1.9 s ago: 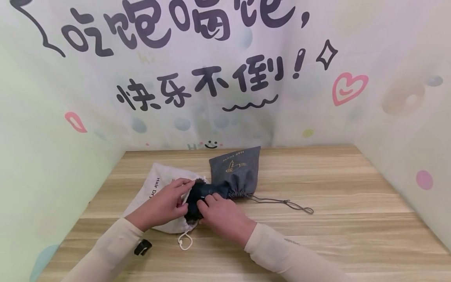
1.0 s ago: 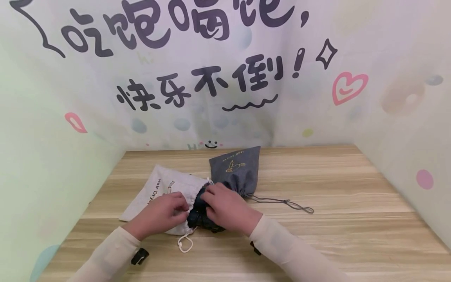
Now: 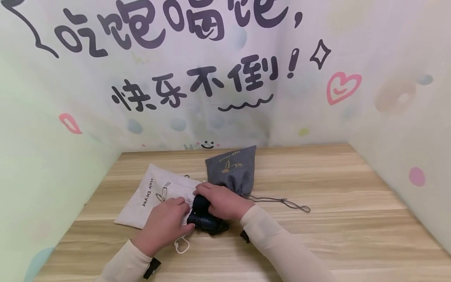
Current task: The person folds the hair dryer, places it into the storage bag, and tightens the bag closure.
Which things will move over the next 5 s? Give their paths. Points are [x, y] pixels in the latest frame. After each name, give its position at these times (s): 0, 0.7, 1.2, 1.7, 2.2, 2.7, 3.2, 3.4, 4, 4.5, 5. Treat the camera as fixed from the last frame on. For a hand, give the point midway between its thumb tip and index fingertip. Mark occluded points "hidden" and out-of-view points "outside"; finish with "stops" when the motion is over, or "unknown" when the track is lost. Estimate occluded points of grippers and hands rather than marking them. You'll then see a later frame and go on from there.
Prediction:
dark blue folded hair dryer: [205, 215] [203, 216] [197, 218] [193, 220] [189, 218] [188, 218] [191, 217] stops
white drawstring storage bag: [158, 197] [158, 197] [164, 190] [168, 186] [178, 180] [179, 180] stops
right hand: [201, 198] [201, 200] [198, 203] [196, 205] [195, 205] [195, 205] stops

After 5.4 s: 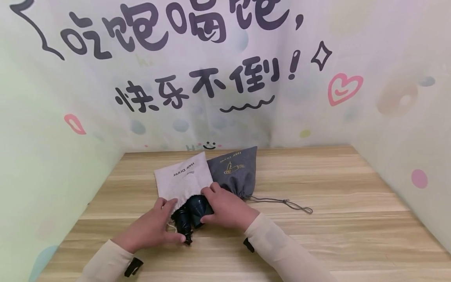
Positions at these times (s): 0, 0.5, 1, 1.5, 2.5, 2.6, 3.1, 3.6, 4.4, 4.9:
left hand: [182, 217] [174, 215] [174, 210] [170, 214] [165, 217] [165, 217] [165, 218] [174, 215] [181, 220] [181, 219]
right hand: [200, 207] [200, 216] [200, 216] [201, 214] [199, 213] [199, 213] [197, 211] [206, 193] [205, 196] [203, 198]

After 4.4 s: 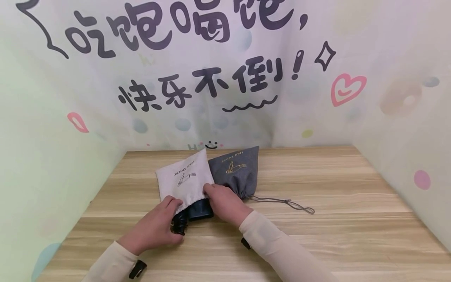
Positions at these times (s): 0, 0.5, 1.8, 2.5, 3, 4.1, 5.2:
dark blue folded hair dryer: [191, 211] [190, 212] [191, 211] [185, 214] [181, 214] [180, 214] hidden
left hand: [183, 219] [183, 218] [183, 213] [183, 211] [183, 208] [181, 205] [175, 199]
right hand: [207, 195] [205, 197] [210, 201] [210, 205] [210, 204] [210, 203] [213, 198]

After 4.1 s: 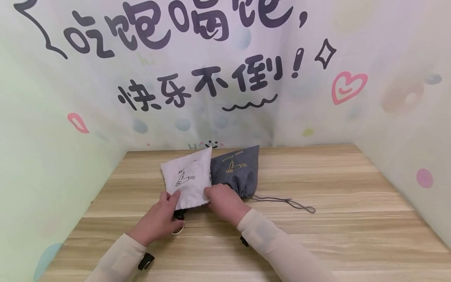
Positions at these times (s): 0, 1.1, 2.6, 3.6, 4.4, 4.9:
left hand: [181, 205] [175, 199] [168, 213] [156, 221] [159, 223] [161, 221]
right hand: [210, 202] [213, 198] [222, 198] [226, 204] [229, 200] [228, 198]

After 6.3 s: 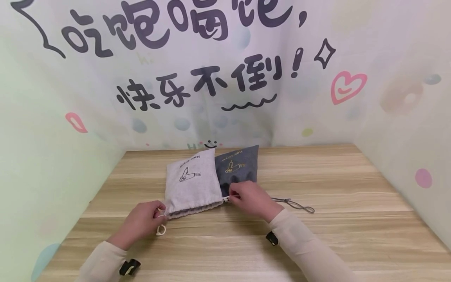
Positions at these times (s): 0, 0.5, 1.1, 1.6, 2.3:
left hand: [166, 216] [162, 220] [147, 220] [141, 214] [138, 210]
right hand: [230, 199] [237, 197] [244, 195] [249, 194] [258, 191]

